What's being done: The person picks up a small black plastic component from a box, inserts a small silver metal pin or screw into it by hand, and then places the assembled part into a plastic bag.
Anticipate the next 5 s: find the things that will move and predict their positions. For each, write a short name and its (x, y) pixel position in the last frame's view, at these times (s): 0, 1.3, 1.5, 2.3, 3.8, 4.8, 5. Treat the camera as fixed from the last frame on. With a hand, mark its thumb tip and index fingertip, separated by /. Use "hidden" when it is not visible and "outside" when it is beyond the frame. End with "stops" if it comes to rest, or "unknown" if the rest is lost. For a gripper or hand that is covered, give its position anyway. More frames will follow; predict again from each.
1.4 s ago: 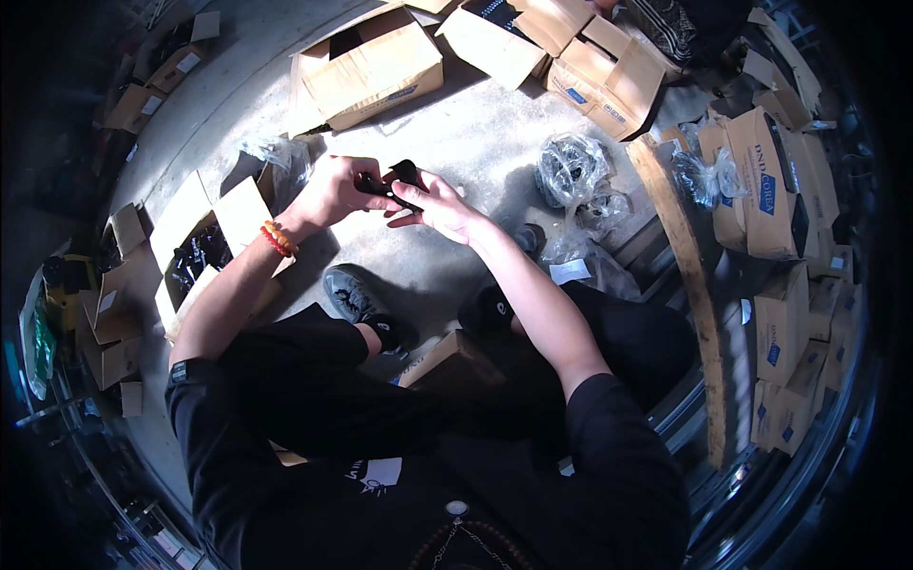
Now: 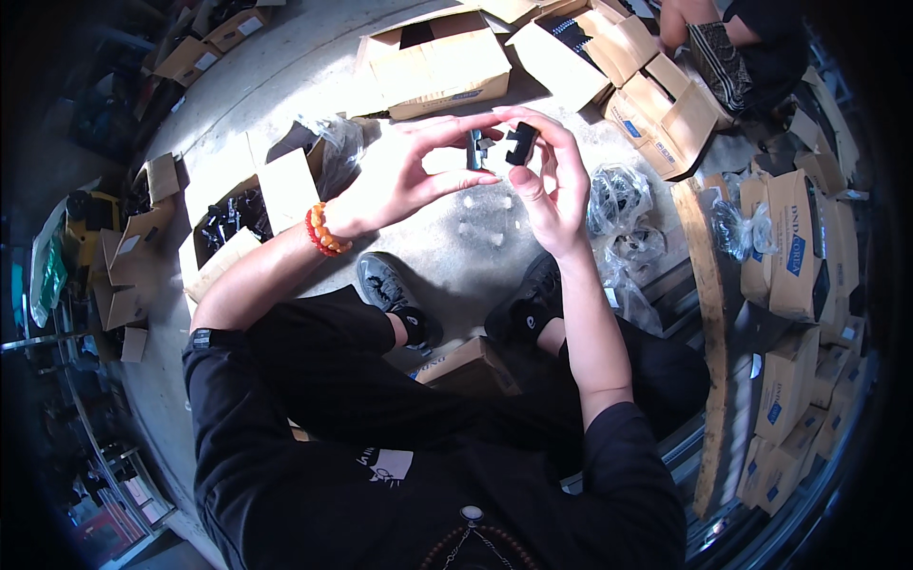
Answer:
black metal clamp half: (478, 148) (482, 161) (466, 159) (486, 245) (423, 201) (432, 161) (421, 79)
black metal clamp half: (521, 142) (500, 160) (483, 156) (496, 245) (429, 201) (439, 161) (429, 80)
small metal nut: hidden hidden hidden hidden hidden (663, 150) (622, 37)
left hand: (486, 189)/(498, 118) (483, 202)/(492, 145) (471, 196)/(480, 140) (486, 269)/(491, 246) (426, 211)/(429, 198) (431, 159)/(441, 148) (401, 70)/(430, 65)
right hand: (511, 171)/(519, 119) (499, 185)/(491, 133) (483, 181)/(478, 134) (602, 139)/(587, 140) (616, 201)/(615, 209) (642, 152)/(648, 150) (618, 48)/(626, 39)

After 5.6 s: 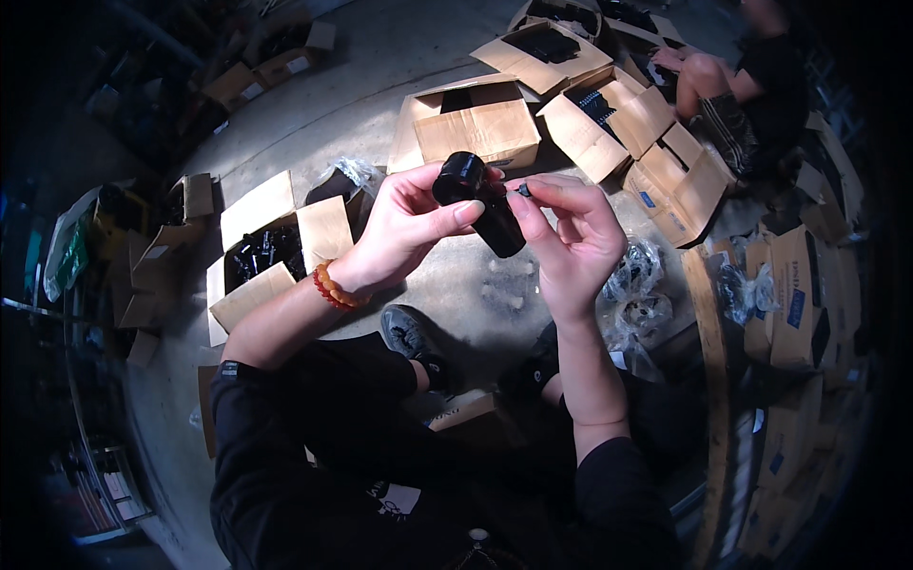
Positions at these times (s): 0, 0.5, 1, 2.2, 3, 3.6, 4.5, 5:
black metal clamp half: (476, 204) (483, 195) (483, 181) (471, 202) (487, 211) (490, 213) (497, 207) (501, 212)
black metal clamp half: (486, 205) (490, 196) (491, 184) (476, 205) (492, 214) (495, 216) (503, 208) (507, 213)
small metal nut: (522, 190) (499, 171) hidden hidden hidden hidden hidden hidden
small dark screw: hidden hidden hidden hidden hidden hidden (537, 204) (519, 214)
left hand: (470, 210)/(488, 171) (469, 181)/(489, 170) (474, 174)/(485, 173) (468, 193)/(486, 196) (477, 202)/(492, 208) (483, 205)/(497, 211) (490, 199)/(507, 201) (497, 201)/(512, 207)
right hand: (512, 204)/(532, 185) (505, 204)/(509, 182) (494, 208)/(504, 176) (658, 289)/(658, 293) (630, 310)/(637, 303) (632, 313)/(637, 308) (547, 209)/(540, 200) (531, 227)/(527, 207)

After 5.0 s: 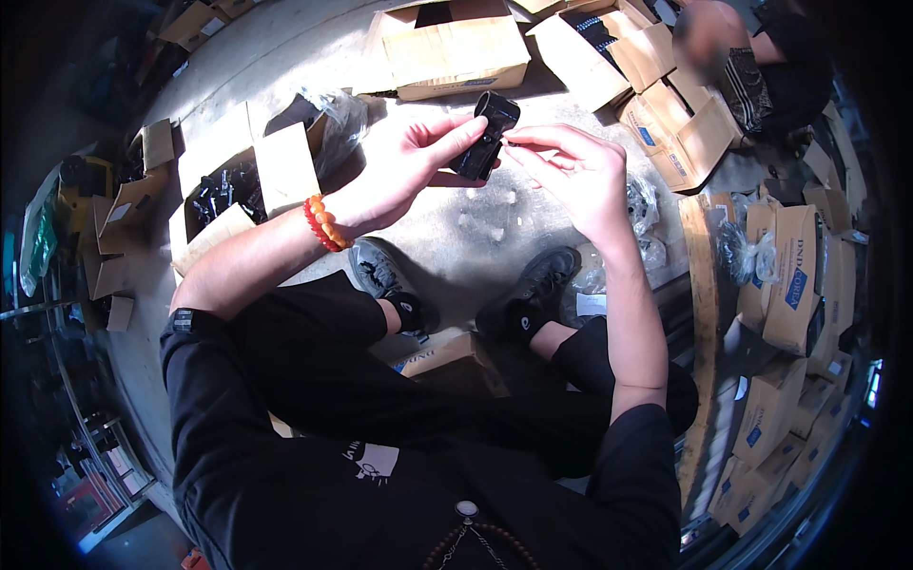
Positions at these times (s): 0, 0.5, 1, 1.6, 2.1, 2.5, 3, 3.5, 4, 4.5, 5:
black metal clamp half: (481, 137) (484, 135) (492, 144) (496, 148) stops
black metal clamp half: (488, 138) (492, 138) (499, 143) (504, 148) (504, 151) stops
small dark screw: (504, 140) (501, 139) (496, 141) (506, 148) (508, 152) (514, 160) (503, 155) (506, 157) (511, 160) (501, 154) (506, 159)
left hand: (475, 123)/(495, 130) (479, 126)/(495, 120) (481, 135)/(502, 131) (485, 142)/(510, 133) stops
right hand: (518, 157)/(514, 132) (516, 152)/(515, 131) (509, 156)/(509, 132) (503, 163)/(514, 139) (510, 165)/(521, 146) stops

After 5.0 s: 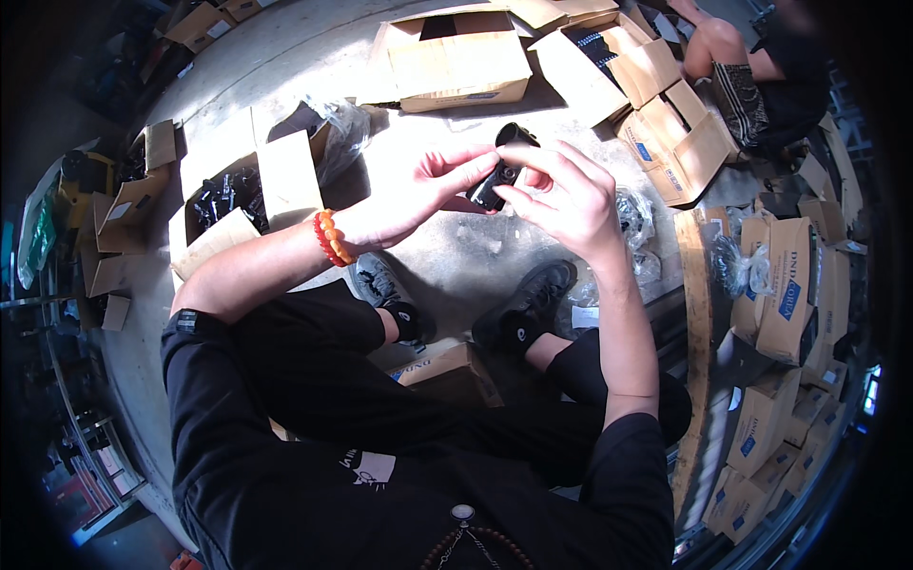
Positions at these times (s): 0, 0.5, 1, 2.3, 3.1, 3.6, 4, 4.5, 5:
black metal clamp half: (498, 168) (504, 167) (492, 172) (220, 379) hidden hidden hidden hidden hidden
black metal clamp half: (505, 171) (512, 167) (501, 170) (220, 376) hidden hidden hidden hidden hidden
left hand: (488, 163)/(512, 152) (490, 166)/(511, 150) (492, 190)/(493, 164) (157, 320)/(163, 319) (250, 388)/(238, 382) (240, 367)/(229, 364) (248, 370)/(233, 358) (244, 358)/(227, 347) (244, 351)/(235, 334)
right hand: (509, 186)/(520, 165) (517, 175)/(540, 176) (514, 158)/(519, 143) (208, 299)/(212, 291) (214, 349)/(218, 344) (211, 348)/(217, 343) (209, 350)/(217, 342) (250, 286)/(253, 286) (389, 241)/(388, 242)

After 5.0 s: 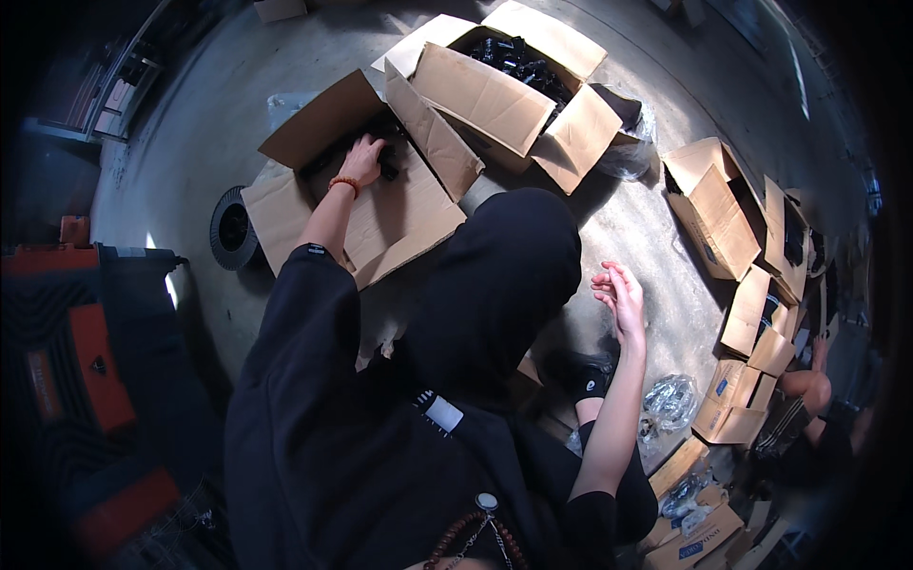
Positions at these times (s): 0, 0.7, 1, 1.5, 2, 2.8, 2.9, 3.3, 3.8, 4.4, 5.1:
black metal clamp half: (387, 161) (427, 126) (652, 163) (739, 324) (690, 311) (701, 304) (701, 305) (702, 313) (702, 342) (698, 337) (698, 348)
black metal clamp half: (389, 165) (432, 126) (666, 178) (743, 344) (710, 347) (701, 340) (698, 340) (708, 345) (729, 364) (716, 355) (711, 363)
left hand: (371, 165)/(382, 145) (424, 140)/(423, 122) (659, 201)/(696, 182) (746, 355)/(750, 354) (715, 329)/(720, 320) (727, 336)/(737, 320) (727, 339)/(740, 320) (723, 346)/(737, 327) (716, 380)/(740, 349) (704, 370)/(731, 341) (709, 375)/(744, 346)
right hand: (612, 268)/(603, 264) (654, 257)/(642, 250) (733, 287)/(713, 266) (762, 368)/(747, 364) (727, 365)/(735, 356) (708, 367)/(732, 349) (707, 366)/(727, 348) (725, 361)/(731, 354) (745, 382)/(753, 363) (721, 377)/(745, 353) (720, 389)/(739, 364)

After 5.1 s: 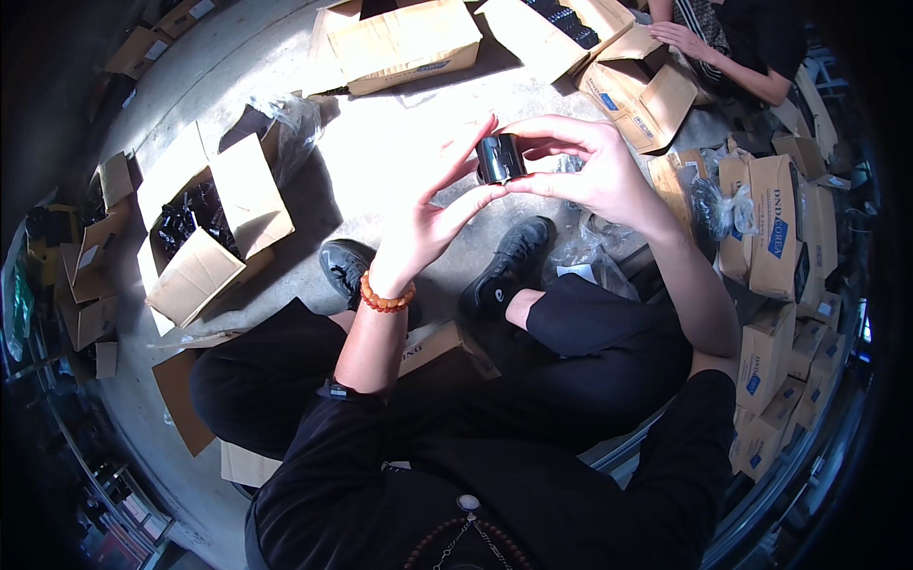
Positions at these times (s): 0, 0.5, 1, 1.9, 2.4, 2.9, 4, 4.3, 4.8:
black metal clamp half: (489, 160) (491, 164) (470, 167) (404, 136) (438, 132) (431, 136) (438, 136) (429, 138) (403, 137)
black metal clamp half: (509, 157) (510, 162) (495, 164) (413, 133) (446, 130) (438, 135) (446, 134) (437, 135) (410, 132)
small metal nut: hidden hidden hidden hidden hidden hidden (624, 123) (494, 46) (426, 79)
left hand: (498, 191)/(478, 115) (496, 201)/(481, 124) (483, 200)/(461, 129) (390, 133)/(382, 93) (426, 127)/(420, 92) (419, 132)/(414, 99) (425, 133)/(422, 96) (410, 133)/(415, 99) (389, 132)/(398, 104)
right hand: (521, 187)/(503, 134) (524, 193)/(502, 141) (510, 199)/(497, 144) (616, 204)/(622, 209) (593, 180)/(592, 180) (586, 184)/(593, 181) (617, 121)/(623, 124) (528, 44)/(525, 49) (448, 89)/(444, 86)

